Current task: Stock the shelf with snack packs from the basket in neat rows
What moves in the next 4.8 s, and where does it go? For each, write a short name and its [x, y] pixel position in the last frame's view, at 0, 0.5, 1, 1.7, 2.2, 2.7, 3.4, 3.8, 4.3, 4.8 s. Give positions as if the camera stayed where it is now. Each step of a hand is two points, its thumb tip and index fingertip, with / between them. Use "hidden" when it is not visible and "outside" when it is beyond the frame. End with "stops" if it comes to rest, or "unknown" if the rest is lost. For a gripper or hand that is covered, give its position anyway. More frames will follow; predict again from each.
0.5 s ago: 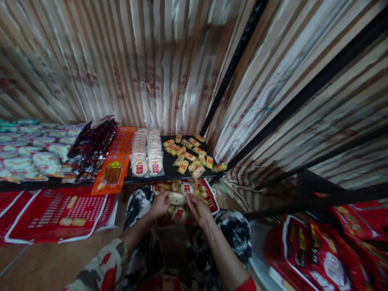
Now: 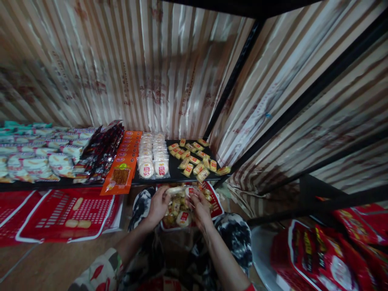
round white rice cracker pack with red label: [176, 192] [166, 189] [146, 175] [147, 171] stops
round white rice cracker pack with red label: [192, 192] [192, 192] [192, 192] [192, 192] [192, 192] [192, 192] [191, 192] [191, 192] [197, 194] [183, 200]
left hand: [168, 195]/[170, 191] [159, 205]/[166, 194] [147, 183]/[146, 173] [145, 176]/[145, 168] [148, 177]/[146, 167] [176, 204]/[180, 201] [183, 216]/[187, 216] [183, 219]/[187, 217] [184, 214]/[188, 214] unknown
right hand: [189, 193]/[192, 192] [169, 191]/[171, 187] [152, 174]/[150, 171] [163, 174]/[164, 166] [165, 177]/[164, 170] [196, 197]/[197, 193] [195, 197]/[195, 188] [195, 196]/[190, 186] [200, 193]/[200, 196] [187, 203]/[185, 202]

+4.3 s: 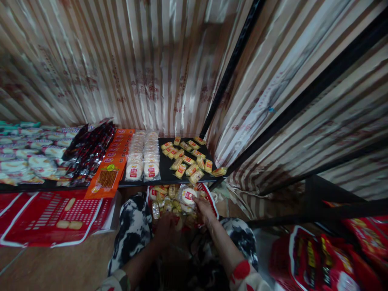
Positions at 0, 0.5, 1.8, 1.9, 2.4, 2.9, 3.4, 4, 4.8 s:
round white rice cracker pack with red label: [189, 196] [173, 203] [151, 170] stops
round white rice cracker pack with red label: [186, 202] [186, 202] [186, 202] [186, 202] [186, 202] [186, 201] [178, 202] [164, 201] [134, 176]
right hand: [192, 195]/[192, 198] [176, 207]/[176, 205] [157, 171]/[158, 170] [157, 170]/[158, 169] [164, 183]/[165, 178] [190, 206]/[192, 201] [185, 204]/[180, 198] [169, 198]/[171, 186] [139, 175]/[139, 174]

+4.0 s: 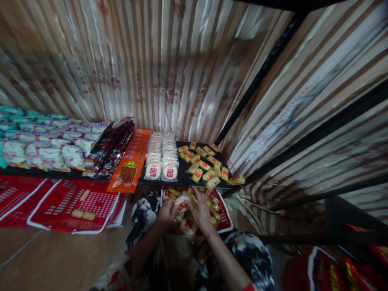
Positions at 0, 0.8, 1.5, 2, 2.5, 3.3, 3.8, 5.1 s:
round white rice cracker pack with red label: [182, 204] [152, 175] [154, 170] stops
round white rice cracker pack with red label: hidden hidden hidden hidden [177, 205] [180, 209] [183, 214] [171, 179]
left hand: [177, 205]/[178, 204] [155, 180]/[148, 169] [155, 174]/[150, 163] [156, 177]/[152, 166] [171, 206]/[175, 202] [173, 208]/[176, 210] [184, 228]/[182, 209] [159, 190]/[162, 179]
right hand: [188, 200]/[189, 189] [159, 174]/[158, 174] [170, 174]/[173, 165] [178, 184]/[180, 175] [185, 211]/[181, 208] [191, 225]/[186, 220] [188, 210]/[186, 214] [176, 179]/[177, 179]

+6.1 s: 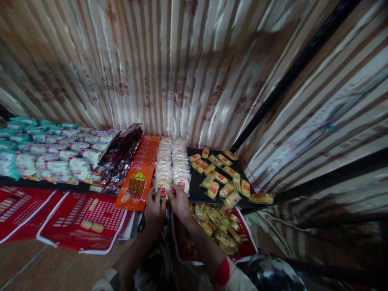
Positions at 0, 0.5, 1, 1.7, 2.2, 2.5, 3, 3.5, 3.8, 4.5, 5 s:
round white rice cracker pack with red label: hidden hidden hidden hidden hidden hidden [193, 237] [193, 229] [192, 226] [187, 205] [181, 191]
left hand: [163, 199]/[161, 189] [165, 193]/[162, 186] [170, 211]/[171, 202] [176, 217]/[178, 208] [180, 212]/[177, 212] [189, 222]/[188, 219] [187, 237]/[190, 233] [183, 225]/[182, 211] [183, 228]/[184, 222] [188, 217]/[184, 216] [168, 193]/[159, 180]
right hand: [169, 191]/[167, 186] [186, 196]/[181, 189] [203, 229]/[197, 222] [196, 233]/[190, 226] [199, 236]/[194, 228] [202, 234]/[196, 230] [206, 243]/[201, 226] [203, 236]/[199, 229] [203, 238]/[200, 229] [192, 215]/[193, 207] [190, 193]/[186, 184]

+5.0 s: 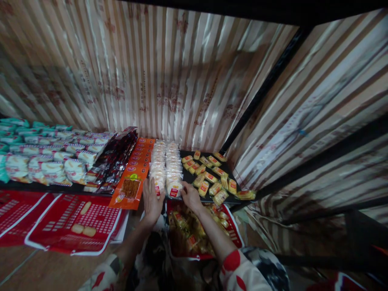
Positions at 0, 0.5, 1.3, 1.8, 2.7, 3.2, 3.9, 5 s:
round white rice cracker pack with red label: [175, 190] [172, 187] [174, 188] [171, 186] [171, 185] [171, 183] [172, 186] [172, 186]
left hand: [162, 191]/[154, 179] [167, 187]/[163, 174] [168, 184]/[163, 173] [160, 178]/[153, 170] [162, 188]/[152, 176] [166, 184]/[154, 173] [151, 165]/[151, 160] unknown
right hand: [182, 191]/[179, 183] [175, 188]/[181, 178] [177, 188]/[179, 178] [174, 188]/[179, 178] [173, 189]/[182, 178] [171, 187]/[177, 176] [187, 166]/[185, 164] [181, 139]/[175, 142]

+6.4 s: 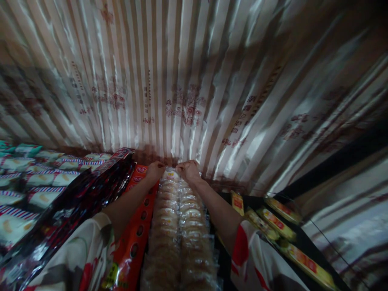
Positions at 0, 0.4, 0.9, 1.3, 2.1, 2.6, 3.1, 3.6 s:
left hand: [163, 168]/[163, 166] [162, 171]/[162, 167] [162, 174]/[166, 172] [165, 176]/[168, 175] [165, 175]/[166, 176] stops
right hand: [178, 169]/[175, 171] [177, 169]/[176, 173] [182, 173]/[177, 175] [175, 179]/[174, 180] [175, 174]/[174, 176] [180, 176]/[177, 175] [179, 179]/[176, 181] [177, 182]/[174, 183]

